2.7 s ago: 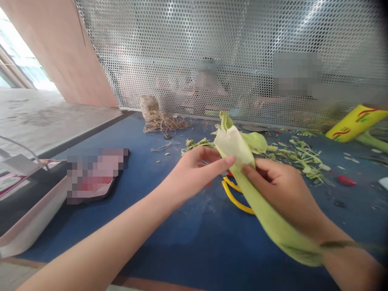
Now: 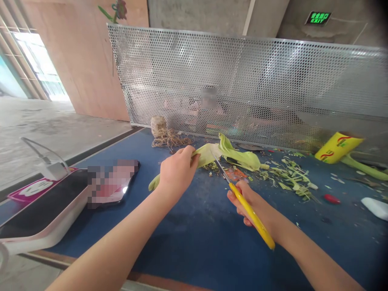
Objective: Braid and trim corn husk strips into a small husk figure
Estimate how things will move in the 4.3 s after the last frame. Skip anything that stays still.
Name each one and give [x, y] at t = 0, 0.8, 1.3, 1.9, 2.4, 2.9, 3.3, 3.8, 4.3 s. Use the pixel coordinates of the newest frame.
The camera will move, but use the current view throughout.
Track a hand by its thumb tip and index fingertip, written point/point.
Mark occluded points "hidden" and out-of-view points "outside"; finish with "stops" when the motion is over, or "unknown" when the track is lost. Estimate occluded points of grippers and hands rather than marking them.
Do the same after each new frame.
pale green corn husk leaf: [203, 155] [204, 157] [201, 155] [203, 156] [204, 161] [205, 160] [206, 161] [202, 159] [207, 168]
left hand: [195, 156]/[192, 158] [198, 159]/[195, 162] [196, 157]/[192, 160] [202, 162]/[193, 168] [204, 165]/[195, 170] [203, 163]/[192, 170] [204, 167]/[193, 172] [204, 166]/[194, 170] [211, 174]/[198, 178]

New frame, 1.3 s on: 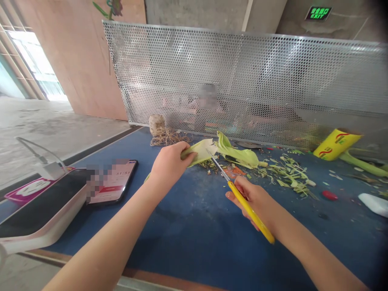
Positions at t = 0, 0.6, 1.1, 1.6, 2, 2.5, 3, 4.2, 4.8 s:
pale green corn husk leaf: [199, 153] [200, 155] [201, 159] [202, 158] [204, 159] [199, 157] [204, 167] [199, 194] [185, 161]
scissors with red and yellow handles: [238, 193] [239, 193] [241, 194] [238, 196] [238, 196] [241, 194] [240, 196] [262, 178] [238, 202]
left hand: [193, 155]/[189, 159] [200, 160]/[190, 167] [202, 163]/[192, 168] [200, 162]/[190, 168] [201, 165]/[190, 170] [202, 164]/[191, 169] [208, 172]/[196, 177] [219, 168]/[212, 185] [181, 140]/[180, 150]
right hand: [223, 194]/[240, 198] [225, 193]/[240, 196] [227, 190]/[237, 201] [226, 192]/[235, 201] [226, 191]/[233, 198] [225, 192]/[237, 194] [227, 191]/[236, 201] [238, 179]/[250, 175] [236, 208]/[237, 200]

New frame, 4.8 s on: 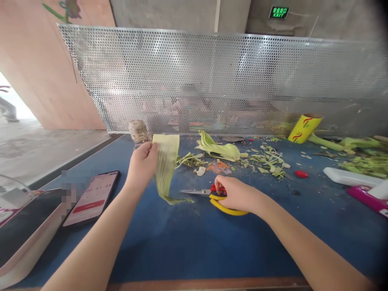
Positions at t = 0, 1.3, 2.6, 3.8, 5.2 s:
pale green corn husk leaf: [165, 166] [165, 165] [186, 176] [210, 206] [228, 199]
scissors with red and yellow handles: [217, 196] [231, 200] stops
left hand: [157, 146]/[159, 155] [157, 149]/[156, 159] [177, 153]/[182, 158] [203, 176]/[198, 183] [228, 232]/[247, 232]
right hand: [220, 202]/[221, 194] [198, 173]/[197, 174] [190, 189]/[190, 184] [209, 169]/[215, 180] [245, 145]/[244, 152]

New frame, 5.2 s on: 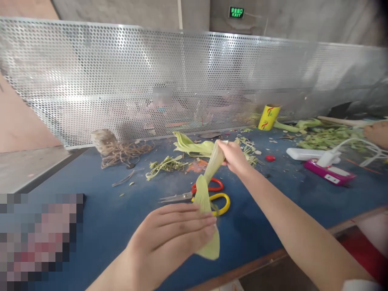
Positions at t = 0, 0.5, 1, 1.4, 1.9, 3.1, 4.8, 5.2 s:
pale green corn husk leaf: [204, 202] [146, 190] [97, 216] [175, 213] [190, 225] [195, 226] [182, 217] [204, 200]
wide corn husk strip: hidden [236, 147] [221, 159] [206, 172] [200, 178] [210, 178] stops
left hand: [198, 244]/[217, 237] [133, 190]/[113, 187] [96, 152]/[98, 153] [166, 175]/[157, 170] [184, 190]/[180, 187] [179, 191]/[181, 199] [178, 188]/[176, 181] [196, 235]/[201, 236]
right hand: [218, 142]/[218, 150] [248, 134]/[247, 135] unknown

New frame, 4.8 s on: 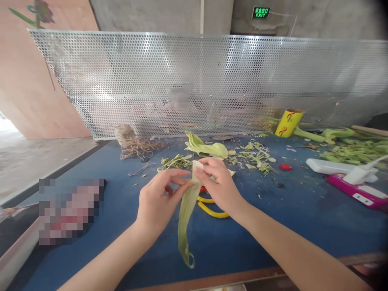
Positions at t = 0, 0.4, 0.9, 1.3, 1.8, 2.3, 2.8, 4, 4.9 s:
pale green corn husk leaf: [187, 210] [209, 198] [245, 142] [272, 139] [214, 213] [202, 226] [205, 228] [194, 221] [197, 218]
narrow corn husk strip: hidden hidden [124, 158] [144, 165] [158, 181] [152, 173] stops
left hand: [186, 183]/[185, 176] [199, 226]/[203, 227] [109, 143]/[89, 155] [146, 149]/[137, 153] [165, 165]/[156, 162] [188, 187]/[187, 192] [186, 195]/[187, 201] [190, 182]/[186, 185] [188, 185]/[186, 177]
right hand: [196, 170]/[196, 184] [235, 138]/[234, 151] [255, 133]/[253, 144] [294, 127]/[282, 139] [205, 172]/[205, 177] [192, 189]/[198, 197] [196, 192]/[204, 199] [194, 177]/[199, 189] [196, 176]/[202, 187]

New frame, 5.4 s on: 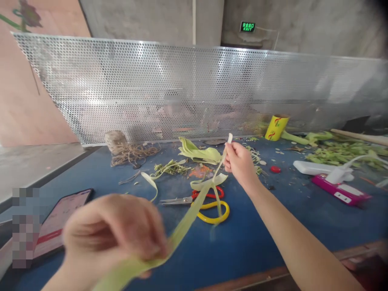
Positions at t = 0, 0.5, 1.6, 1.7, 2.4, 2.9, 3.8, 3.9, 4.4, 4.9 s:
pale green corn husk leaf: [218, 168] [232, 149] [154, 161] [168, 154] hidden hidden [175, 202] [179, 199] [209, 163] [214, 169]
narrow corn husk strip: [173, 241] hidden [109, 207] [110, 205] [133, 197] [138, 207] [138, 207] [138, 207] [157, 174] [159, 165]
right hand: [224, 143]/[229, 154] [238, 138]/[239, 146] [152, 161]/[151, 161] [167, 151]/[167, 153] [217, 169]/[215, 173] [217, 164]/[215, 167] [173, 207]/[178, 208] [179, 206]/[184, 208] [206, 154]/[207, 160] [212, 160]/[211, 167]

